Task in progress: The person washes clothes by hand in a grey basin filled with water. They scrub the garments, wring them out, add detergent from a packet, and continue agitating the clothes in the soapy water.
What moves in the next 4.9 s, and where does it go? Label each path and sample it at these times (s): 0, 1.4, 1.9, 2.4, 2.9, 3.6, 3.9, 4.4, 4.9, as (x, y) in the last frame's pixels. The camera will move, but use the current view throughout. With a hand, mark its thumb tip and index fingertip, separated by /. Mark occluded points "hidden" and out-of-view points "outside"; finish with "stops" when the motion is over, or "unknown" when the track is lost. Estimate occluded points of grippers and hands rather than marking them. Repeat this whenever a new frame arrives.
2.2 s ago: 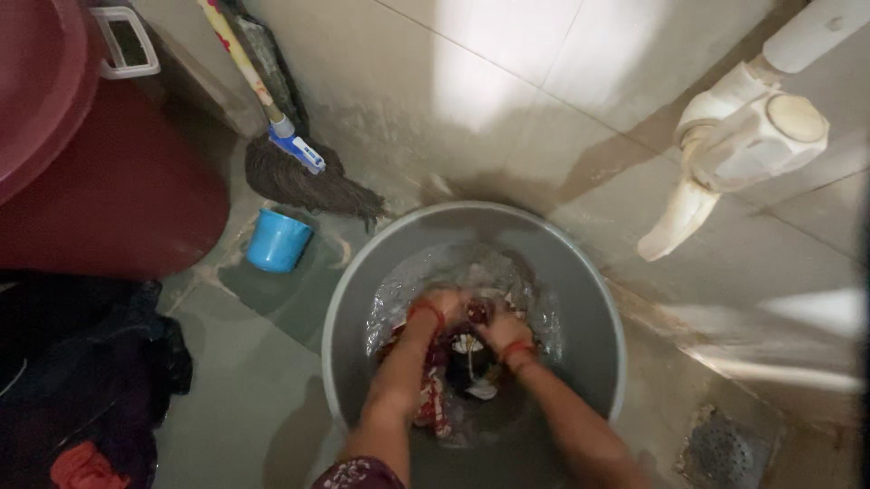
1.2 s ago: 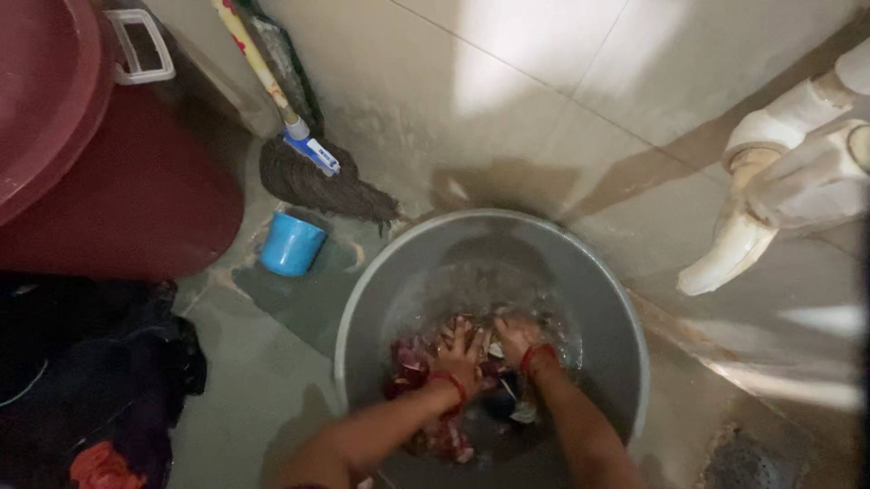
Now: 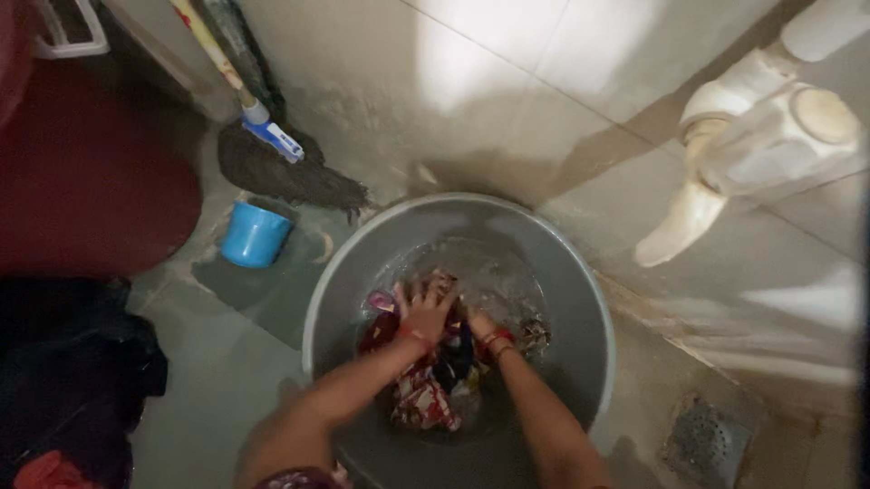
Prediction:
bunch of wet maroon and beige patterned clothes: (446, 359) (462, 343) (474, 335) (481, 335) (478, 333) (471, 341) (461, 341) (453, 323) (451, 314)
left hand: (440, 322)/(456, 280) (442, 321)/(464, 293) (470, 317)/(456, 332) (487, 321)/(458, 317) (504, 287)/(494, 255) (490, 341)/(464, 292) (478, 340)/(459, 300) (473, 312)/(458, 280) (479, 286)/(465, 267)
right hand: (454, 307)/(456, 307) (443, 352)/(454, 361) (454, 331)/(462, 331) (487, 352)/(515, 303) (475, 345)/(481, 317) (489, 316)/(494, 286) (487, 357)/(492, 338) (460, 362)/(462, 368) (466, 321)/(473, 311)

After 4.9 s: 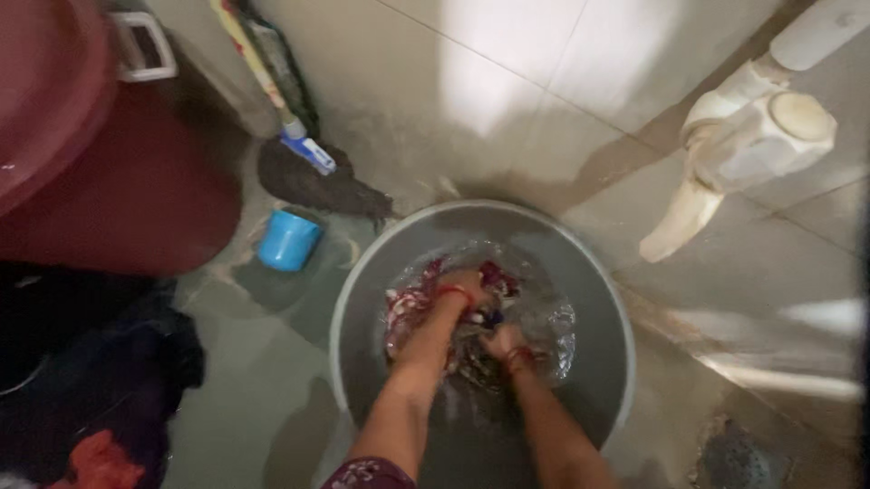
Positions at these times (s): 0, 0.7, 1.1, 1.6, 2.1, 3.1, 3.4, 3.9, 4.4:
bunch of wet maroon and beige patterned clothes: (459, 326) (470, 376) (459, 381) (463, 374) (467, 358) (455, 351) (459, 339) (463, 344) (456, 348)
left hand: (487, 299)/(473, 280) (487, 447)/(492, 421) (476, 362)/(442, 326) (462, 339)/(443, 318) (475, 292)/(462, 270) (471, 389)/(481, 363) (459, 377)/(462, 320) (447, 332)/(444, 297) (448, 313)/(452, 297)
right hand: (473, 334)/(481, 324) (506, 324)/(544, 299) (464, 455)/(464, 382) (466, 339)/(471, 331) (470, 396)/(485, 366) (477, 331)/(479, 331) (496, 284)/(509, 274) (474, 319)/(491, 295) (452, 409)/(457, 365)

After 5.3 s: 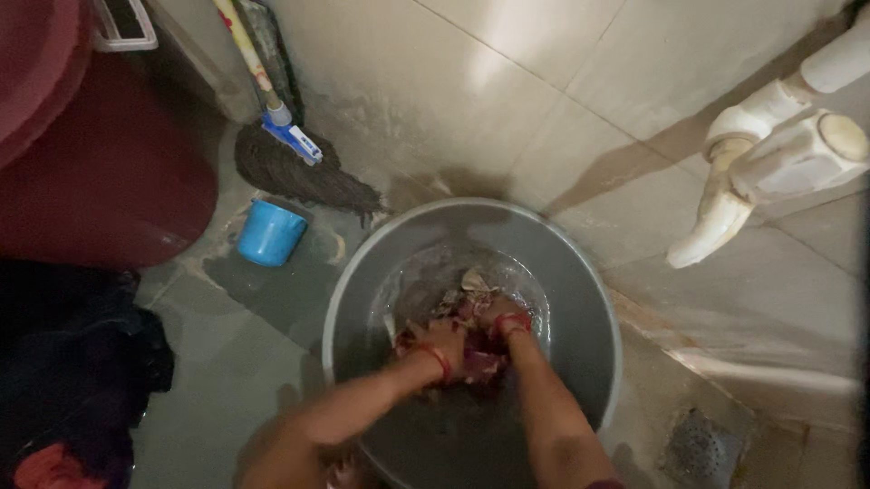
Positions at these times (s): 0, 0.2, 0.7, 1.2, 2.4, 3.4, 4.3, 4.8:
bunch of wet maroon and beige patterned clothes: (459, 337) (457, 333) (458, 329) (456, 323) (548, 352) (458, 346) (458, 334) (462, 331)
left hand: (468, 380)/(462, 325) (485, 354)/(469, 287) (459, 346)/(476, 311) (490, 289)/(473, 256) (540, 277)/(514, 247) (463, 313)/(449, 281) (453, 368)/(459, 305) (449, 313)/(449, 277)
right hand: (475, 310)/(486, 307) (477, 314)/(483, 298) (483, 366)/(496, 357) (478, 343)/(489, 347) (655, 262)/(639, 238) (480, 297)/(487, 278) (474, 323)/(481, 303) (478, 313)/(490, 299)

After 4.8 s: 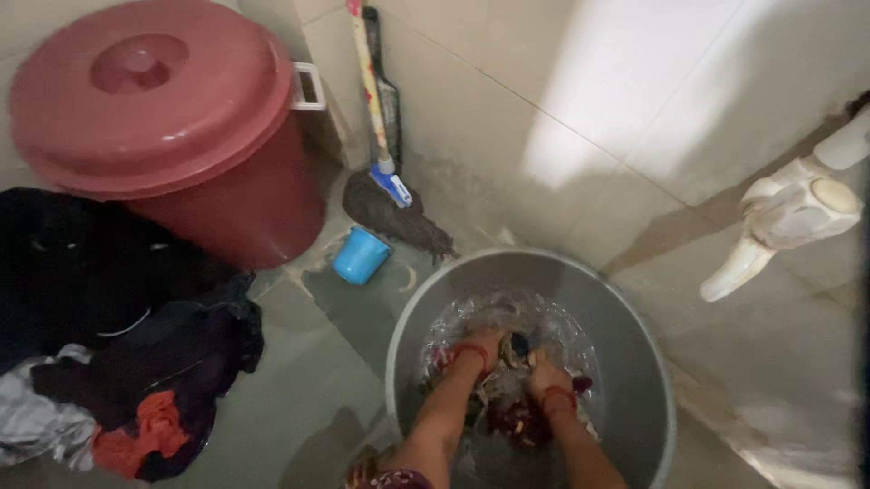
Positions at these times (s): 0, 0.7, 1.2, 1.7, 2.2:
bunch of wet maroon and beige patterned clothes: (508, 383) (503, 377) (508, 369) (507, 397) (609, 307)
left hand: (498, 361)/(503, 327) (483, 408)/(492, 337) (489, 371)/(491, 340) (507, 386)/(500, 380) (578, 290)/(569, 253)
right hand: (526, 368)/(540, 357) (529, 378)/(529, 340) (531, 378)/(547, 352) (527, 379)/(522, 381) (660, 308)/(634, 294)

